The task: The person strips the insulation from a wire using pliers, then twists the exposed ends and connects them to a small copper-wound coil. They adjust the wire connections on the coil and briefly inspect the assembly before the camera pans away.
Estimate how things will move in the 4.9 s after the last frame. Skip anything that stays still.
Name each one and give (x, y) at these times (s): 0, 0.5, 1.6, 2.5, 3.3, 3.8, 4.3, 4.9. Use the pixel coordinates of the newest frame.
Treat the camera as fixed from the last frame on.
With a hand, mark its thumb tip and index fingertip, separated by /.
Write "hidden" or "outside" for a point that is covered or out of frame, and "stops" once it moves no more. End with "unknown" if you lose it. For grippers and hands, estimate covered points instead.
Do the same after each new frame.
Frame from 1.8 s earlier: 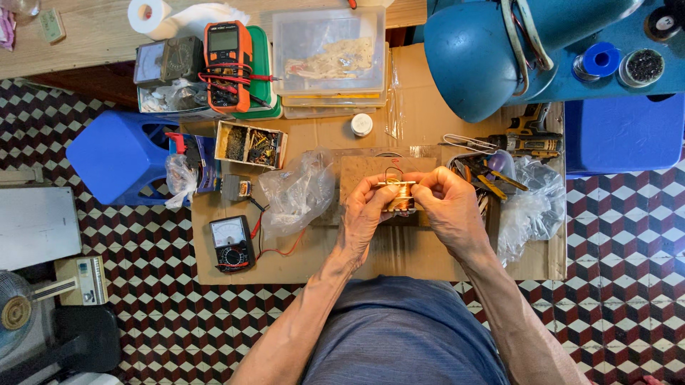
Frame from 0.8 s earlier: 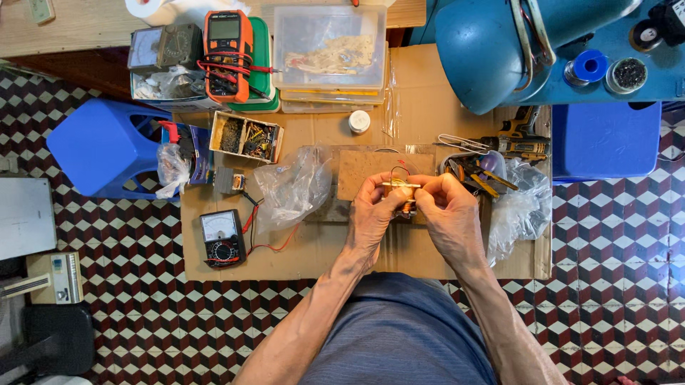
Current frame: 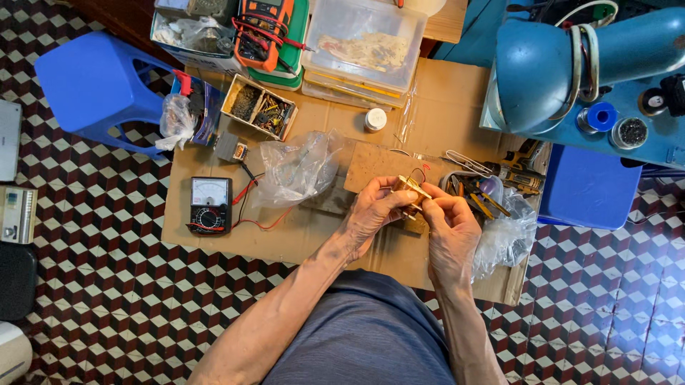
copper-wound transformer coil: (407, 199) (403, 196) (387, 215) (393, 220) (389, 210) (395, 209) stops
left hand: (408, 194)/(403, 182) (406, 189)/(395, 176) (381, 212)/(390, 192) (401, 217)/(400, 201) (397, 204)/(395, 191) (399, 205)/(397, 192) (394, 195)/(399, 194) (401, 196)/(400, 196)
right hand: (430, 201)/(429, 202) (425, 201)/(421, 202) (415, 224)/(418, 217) (420, 231)/(416, 216) (426, 220)/(422, 211) (423, 216)/(421, 207) (425, 214)/(425, 206) (426, 222)/(424, 210)

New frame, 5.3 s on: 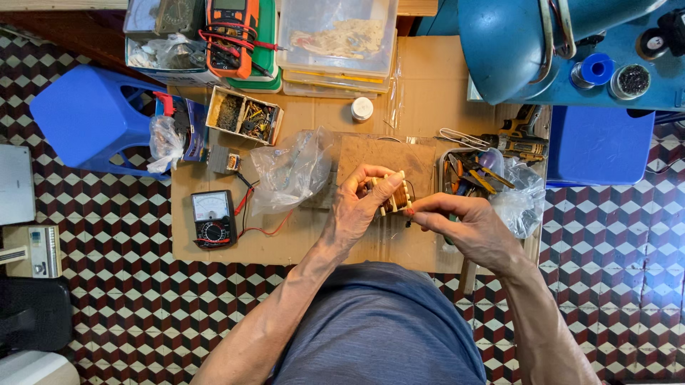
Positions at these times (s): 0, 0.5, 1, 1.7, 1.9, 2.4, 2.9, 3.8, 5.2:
copper-wound transformer coil: (394, 195) (393, 190) (395, 192) (393, 203) (395, 206) (396, 206) (396, 206) (401, 207) (402, 211)
left hand: (396, 180)/(394, 181) (392, 172)/(392, 173) (397, 176)/(397, 177) (388, 181)/(393, 189) (391, 182)/(398, 191) (393, 182)/(400, 189) (392, 186)/(398, 189) (404, 192)/(405, 191) (412, 203)/(409, 197)
right hand: (421, 218)/(410, 215) (423, 214)/(429, 211) (466, 172)/(460, 186) (439, 205)/(436, 189) (433, 209)/(427, 200) (431, 213)/(429, 208) (431, 211)/(432, 201) (430, 209)/(427, 207) (426, 215)/(427, 223)

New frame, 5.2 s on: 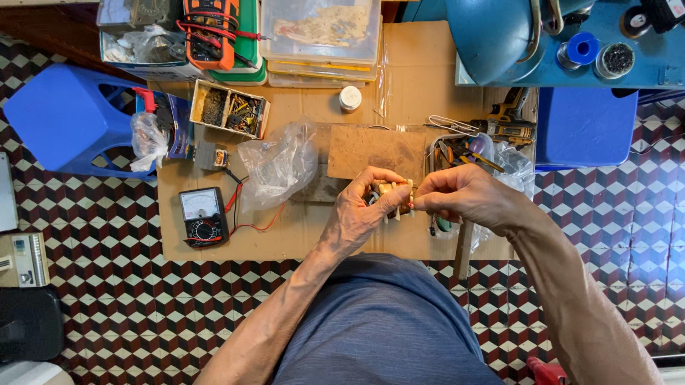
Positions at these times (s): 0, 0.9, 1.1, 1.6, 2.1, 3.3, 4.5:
copper-wound transformer coil: (395, 199) (400, 196) (402, 196) (400, 200) (402, 200) (407, 206) (396, 196)
left hand: (404, 191)/(401, 185) (402, 183)/(404, 181) (408, 183)/(406, 182) (411, 198)/(404, 187) (412, 201)/(408, 186) (419, 214)/(412, 192) (407, 198)/(400, 179)
right hand: (419, 202)/(420, 210) (424, 199)/(426, 198) (427, 199)/(427, 200) (426, 203)/(426, 201) (426, 205)/(428, 204) (435, 214)/(434, 216) (426, 217)/(422, 205)

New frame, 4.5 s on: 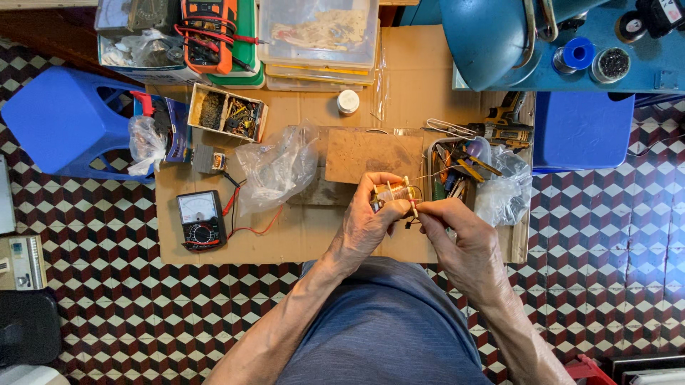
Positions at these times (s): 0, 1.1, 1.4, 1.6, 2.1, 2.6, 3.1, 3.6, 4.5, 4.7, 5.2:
right hand: (424, 221)/(420, 209) (418, 213)/(411, 205) (416, 208)/(411, 206) (416, 207)/(411, 205) (417, 209)/(412, 210) (418, 210)/(412, 210) (419, 206)/(412, 208) (422, 205)/(414, 206) (422, 209)/(415, 208) (425, 209)/(417, 208) (429, 211)/(424, 209)

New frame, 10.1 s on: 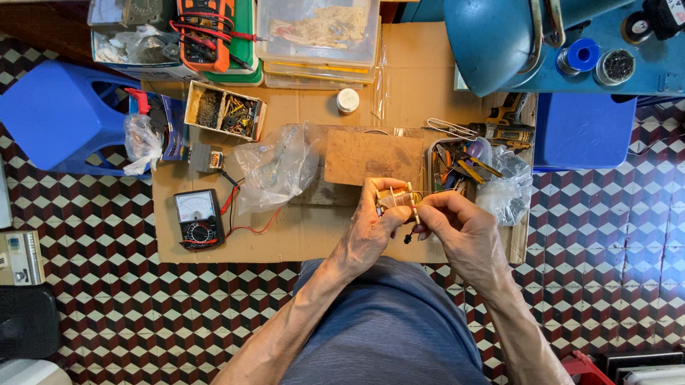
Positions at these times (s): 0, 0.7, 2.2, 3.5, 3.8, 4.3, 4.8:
left hand: (405, 209)/(397, 186) (404, 211)/(398, 188) (398, 215)/(390, 185) (401, 221)/(381, 179) (403, 227)/(384, 182) (408, 230)/(386, 183) (412, 221)/(390, 177)
right hand: (425, 210)/(419, 210) (434, 201)/(418, 210) (414, 208)/(418, 193) (426, 208)/(425, 209) (422, 177)/(421, 182) (409, 150)/(410, 157) (427, 208)/(426, 213)

